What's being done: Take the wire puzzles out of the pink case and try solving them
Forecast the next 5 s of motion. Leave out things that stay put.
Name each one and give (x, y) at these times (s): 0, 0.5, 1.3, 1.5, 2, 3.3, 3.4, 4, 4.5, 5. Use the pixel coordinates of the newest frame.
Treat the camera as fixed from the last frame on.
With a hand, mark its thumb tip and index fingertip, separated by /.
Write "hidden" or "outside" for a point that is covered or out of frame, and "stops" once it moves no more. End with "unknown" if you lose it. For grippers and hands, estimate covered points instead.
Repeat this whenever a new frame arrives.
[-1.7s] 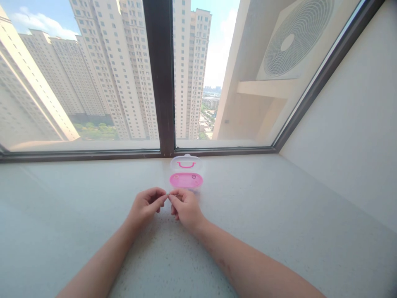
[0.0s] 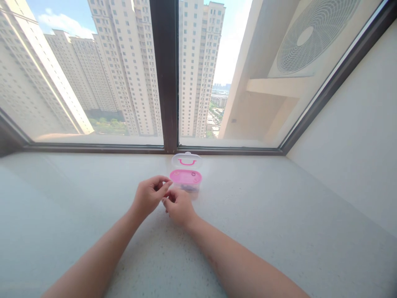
pink and clear plastic case: (186, 178) (186, 178) (186, 178) (186, 178) (181, 180) (170, 196) (170, 196) (164, 200) (163, 196) (163, 196)
left hand: (171, 183)/(170, 185) (178, 178)/(176, 181) (178, 182)/(165, 154) (177, 185)/(166, 156) (178, 188)/(168, 161) (170, 188)/(175, 179) (171, 188)/(175, 175) (173, 189)/(178, 184) (173, 184)/(179, 178) (173, 185)/(179, 179)
right hand: (165, 199)/(163, 201) (164, 200)/(161, 202) (164, 202)/(160, 205) (163, 205)/(161, 208) (163, 207)/(161, 210) (180, 181)/(180, 176) (180, 181)/(180, 180) (169, 179)/(172, 181) (169, 185)/(170, 178) (169, 186)/(169, 177)

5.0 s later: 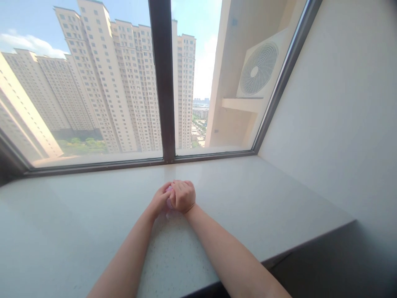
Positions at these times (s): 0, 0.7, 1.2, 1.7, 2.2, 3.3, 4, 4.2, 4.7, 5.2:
pink and clear plastic case: (171, 197) (178, 195) (177, 195) (178, 194) (180, 196) (180, 194) (192, 180) (207, 173) (212, 170) (213, 171)
left hand: (176, 189)/(180, 184) (175, 190)/(178, 184) (175, 190)/(177, 184) (175, 190)/(178, 183) (175, 190)/(180, 183) (176, 188)/(179, 180) (164, 183)/(162, 178) (166, 186)/(164, 181) (168, 187)/(167, 186) (174, 190)/(173, 202)
right hand: (172, 191)/(170, 185) (181, 204)/(178, 186) (180, 204)/(176, 189) (181, 203)/(176, 189) (183, 208)/(178, 187) (183, 201)/(178, 186) (195, 189)/(195, 174) (207, 180)/(212, 168) (206, 178)/(209, 166) (186, 193)/(188, 200)

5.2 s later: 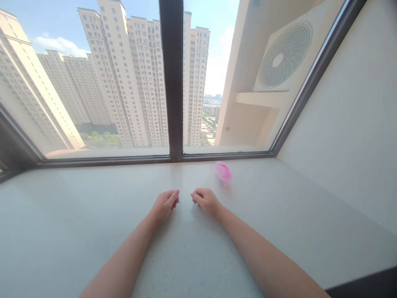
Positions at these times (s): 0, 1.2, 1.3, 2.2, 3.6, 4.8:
left hand: (179, 191)/(178, 204) (178, 196)/(176, 209) (178, 196)/(176, 209) (179, 196)/(176, 210) (176, 199)/(173, 204) (169, 199)/(166, 205)

